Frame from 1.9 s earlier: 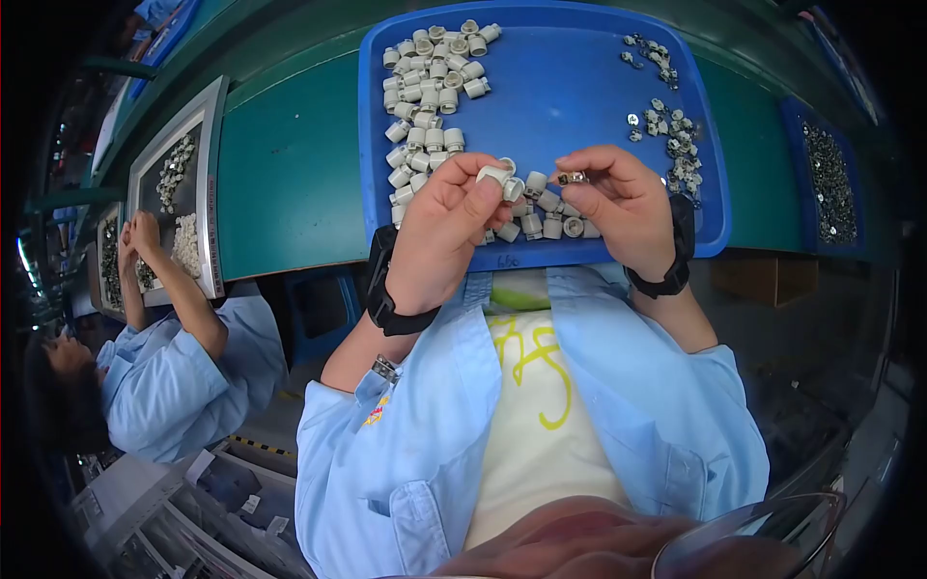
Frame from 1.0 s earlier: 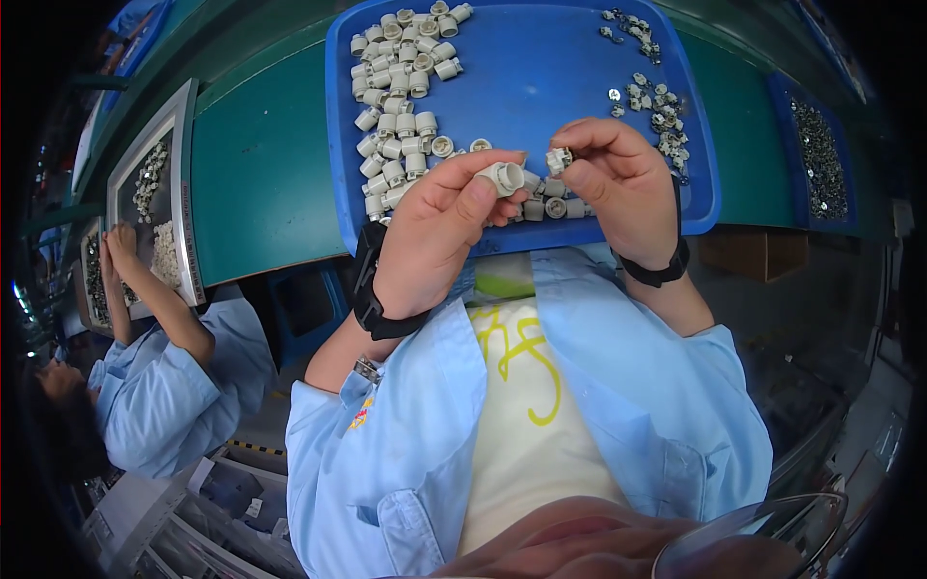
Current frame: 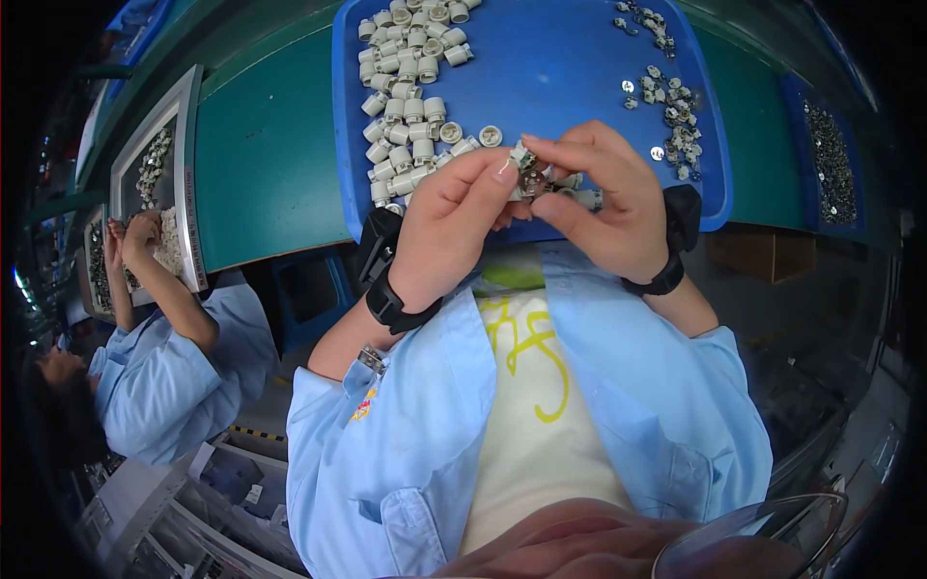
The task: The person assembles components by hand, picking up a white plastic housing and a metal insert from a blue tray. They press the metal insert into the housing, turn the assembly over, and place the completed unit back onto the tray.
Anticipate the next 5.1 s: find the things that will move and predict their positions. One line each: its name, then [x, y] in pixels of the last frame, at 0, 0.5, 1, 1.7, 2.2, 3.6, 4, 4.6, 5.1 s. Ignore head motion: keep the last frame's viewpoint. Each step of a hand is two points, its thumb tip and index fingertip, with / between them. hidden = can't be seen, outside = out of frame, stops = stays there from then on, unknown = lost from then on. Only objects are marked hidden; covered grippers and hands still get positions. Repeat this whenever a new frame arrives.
white cylindrical housing: [519, 184] [515, 191] [518, 194] [517, 198] [509, 194] [507, 191] [509, 198] [503, 192] [518, 217]
small metal insert: [527, 165] [530, 171] [533, 173] [545, 188] [530, 198] [532, 190] [534, 197] [531, 194] [541, 218]
left hand: [510, 173]/[533, 159] [520, 180]/[533, 160] [511, 177]/[529, 178] [510, 173]/[533, 187] [486, 152]/[517, 176] [515, 199]/[514, 176] [522, 211]/[511, 184] [512, 202]/[508, 177] [533, 238]/[517, 198]
right hand: [544, 198]/[534, 152] [555, 186]/[541, 161] [558, 183]/[557, 169] [556, 204]/[532, 179] [547, 206]/[533, 181] [557, 203]/[544, 174] [557, 209]/[540, 180] [552, 210]/[534, 175] [556, 227]/[549, 199]

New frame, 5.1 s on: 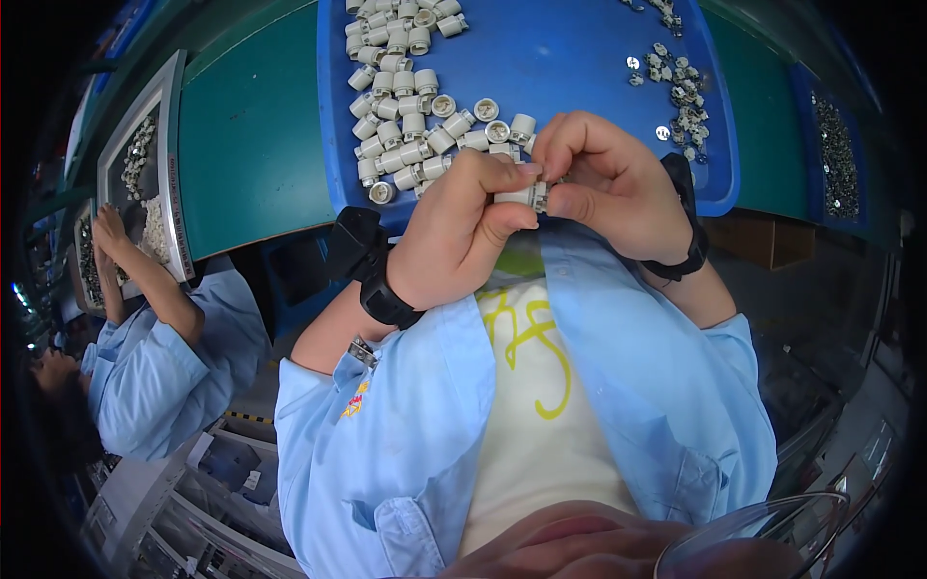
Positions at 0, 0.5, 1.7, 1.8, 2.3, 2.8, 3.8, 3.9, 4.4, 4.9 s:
white cylindrical housing: [516, 195] [507, 188] outside outside hidden hidden hidden hidden hidden hidden
white cylindrical housing: hidden hidden hidden hidden [500, 113] [509, 107] [500, 137] [501, 137] [517, 152] [534, 171]
small metal insert: hidden hidden hidden hidden hidden hidden hidden [646, 74] [610, 106] [558, 146]
left hand: [531, 219]/[513, 175] [531, 219]/[515, 170] [444, 107]/[437, 97] [444, 107]/[437, 101] [436, 93]/[429, 91] [482, 121]/[473, 111] [510, 148]/[515, 122] [512, 147]/[517, 120] [526, 155]/[543, 140] [548, 174]/[563, 158]
right hand: [557, 207]/[549, 177] [550, 217]/[532, 168] outside unknown

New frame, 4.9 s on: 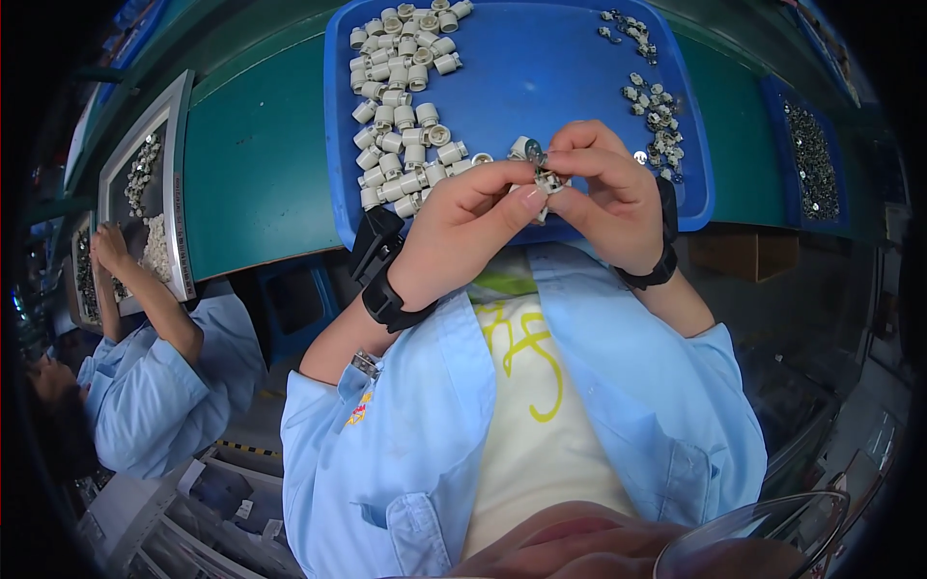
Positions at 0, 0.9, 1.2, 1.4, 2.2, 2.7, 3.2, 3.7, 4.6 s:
white cylindrical housing: [524, 197] [499, 190] [495, 186] [499, 188] [503, 195] [503, 194] [513, 199] [498, 189] [507, 190]
small metal insert: [545, 174] [545, 177] [528, 177] [528, 175] [529, 179] [519, 175] [519, 178] [520, 195] [531, 191]
left hand: [537, 199]/[550, 184] [522, 189]/[526, 180] [523, 181]/[527, 177] [516, 185]/[522, 180] [515, 189]/[527, 169] [511, 188]/[522, 166] [505, 189]/[518, 169] [479, 157]/[493, 165] [514, 216]/[504, 181]
right hand: [553, 204]/[544, 166] [553, 195]/[544, 168] [548, 190]/[546, 169] [540, 190]/[539, 168] [536, 200]/[541, 171] [549, 177]/[539, 166] [538, 190]/[524, 163] [543, 202]/[527, 171] [561, 194]/[534, 168]

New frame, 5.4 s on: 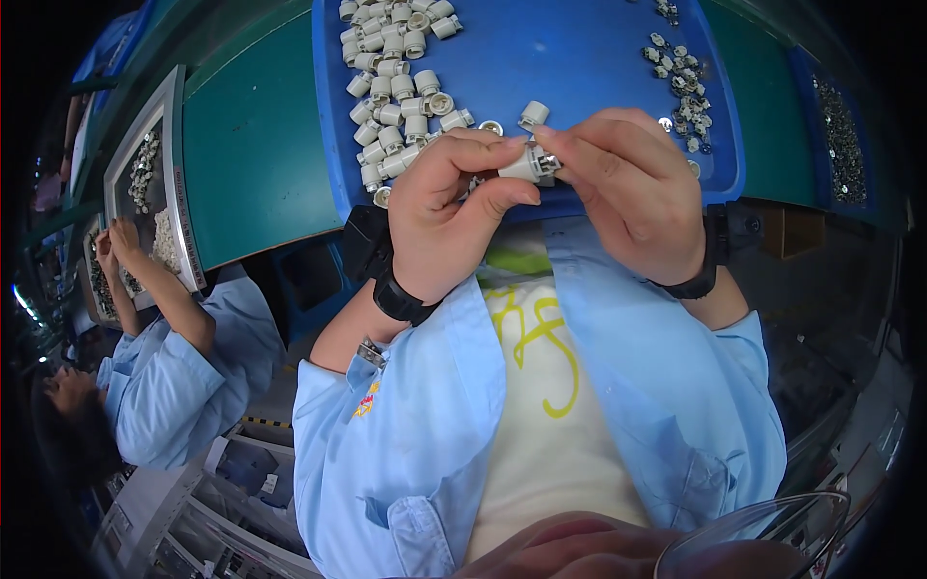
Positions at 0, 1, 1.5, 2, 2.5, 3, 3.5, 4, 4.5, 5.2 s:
white cylindrical housing: [517, 165] [517, 175] [522, 186] [520, 194] [538, 201] [525, 190] [520, 184] [511, 196] [528, 71] hidden
small metal insert: [546, 164] [547, 176] [551, 189] [550, 195] [555, 202] [549, 186] [533, 180] [533, 204] [557, 66] hidden
left hand: [526, 193]/[515, 154] [533, 206]/[515, 167] [536, 219]/[514, 176] [539, 224]/[515, 186] [549, 230]/[531, 195] [544, 238]/[514, 183] [497, 174]/[513, 138] [527, 215]/[514, 146] [491, 155]/[474, 96] [454, 128]/[451, 102]
right hand: [576, 170]/[552, 138] [563, 195]/[559, 170] [567, 206]/[567, 186] [567, 220]/[569, 189] [569, 217]/[557, 176] [573, 182]/[546, 165] [568, 176]/[534, 165] [559, 206]/[539, 186] [549, 89]/[531, 42] outside

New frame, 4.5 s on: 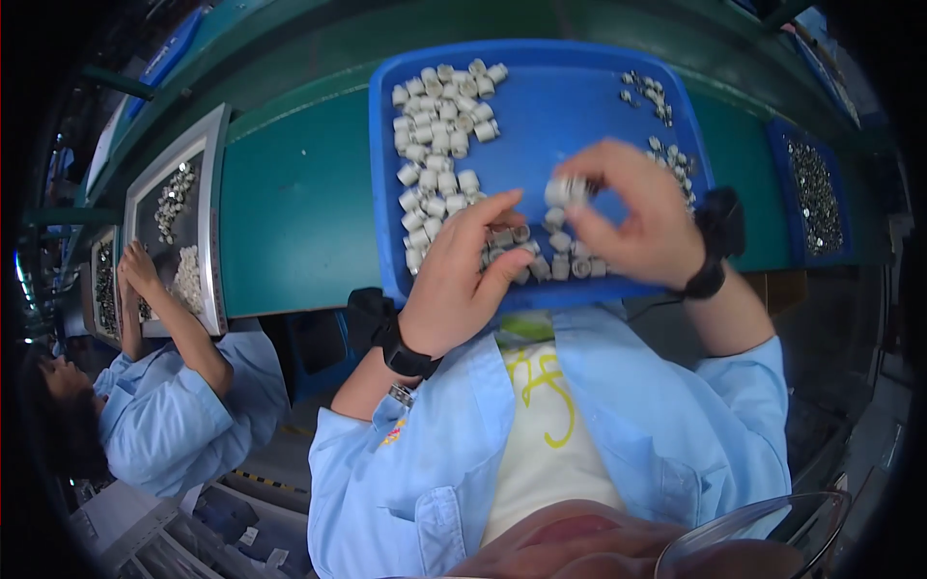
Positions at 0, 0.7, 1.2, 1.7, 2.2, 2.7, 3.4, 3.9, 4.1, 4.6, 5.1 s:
white cylindrical housing: hidden hidden hidden [534, 228] [550, 232] [533, 233] [552, 259] stops
small metal insert: hidden hidden hidden hidden hidden hidden [620, 180] [656, 150] hidden hidden hidden
small metal insert: hidden hidden hidden hidden hidden hidden hidden hidden hidden [641, 133] [648, 190]
left hand: [524, 255]/[515, 206] [487, 226]/[486, 202] [487, 216]/[485, 195] [514, 232]/[511, 215] [549, 245]/[549, 215] [525, 237]/[534, 218] [550, 240]/[566, 244] [553, 246]/[564, 247] [554, 246]/[563, 248] [549, 245]/[559, 248] [557, 247]/[571, 242]
right hand: [575, 206]/[566, 168] outside [570, 215]/[549, 184] [544, 236]/[535, 219] [597, 234]/[586, 213] [650, 152]/[650, 144] [626, 188]/[618, 168] [671, 173]/[663, 156] [684, 149]/[681, 135] [650, 136]/[645, 123] [659, 191]/[631, 169]

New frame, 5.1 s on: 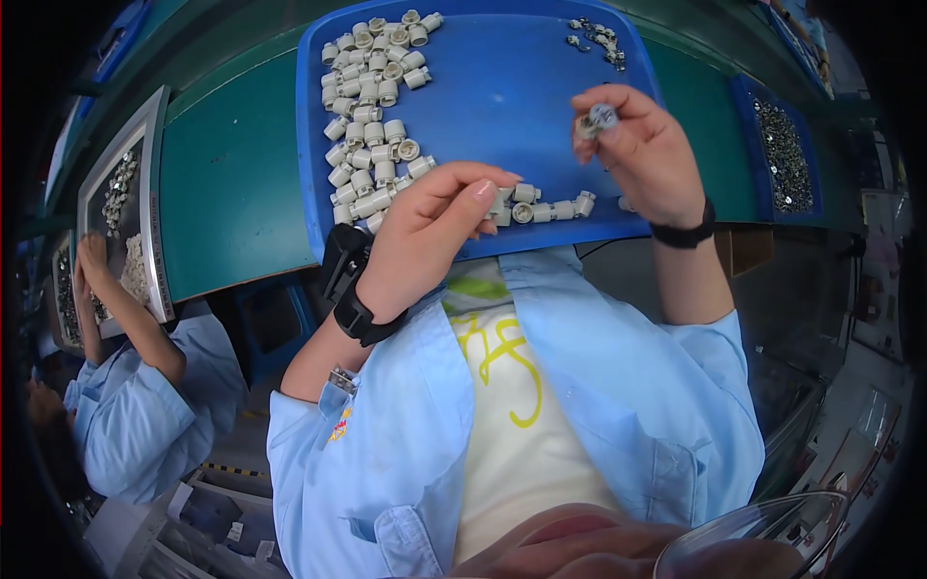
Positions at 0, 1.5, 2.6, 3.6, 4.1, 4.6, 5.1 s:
white cylindrical housing: [492, 201] [492, 203] [485, 220] [475, 212] [477, 215] stops
small metal insert: [595, 122] [500, 183] [483, 196] [485, 208] [495, 216] [487, 217] [487, 218]
left hand: [490, 185]/[509, 180] [473, 185]/[498, 171] [476, 205]/[497, 192] [464, 195]/[463, 193] [468, 204]/[471, 200] [467, 211]/[466, 204] [470, 207]/[462, 206]
right hand: [607, 121]/[575, 101] [512, 198]/[516, 183] [497, 212]/[489, 178] [498, 232]/[497, 200] [504, 239]/[503, 203] [501, 232]/[497, 205] [501, 227]/[494, 204]

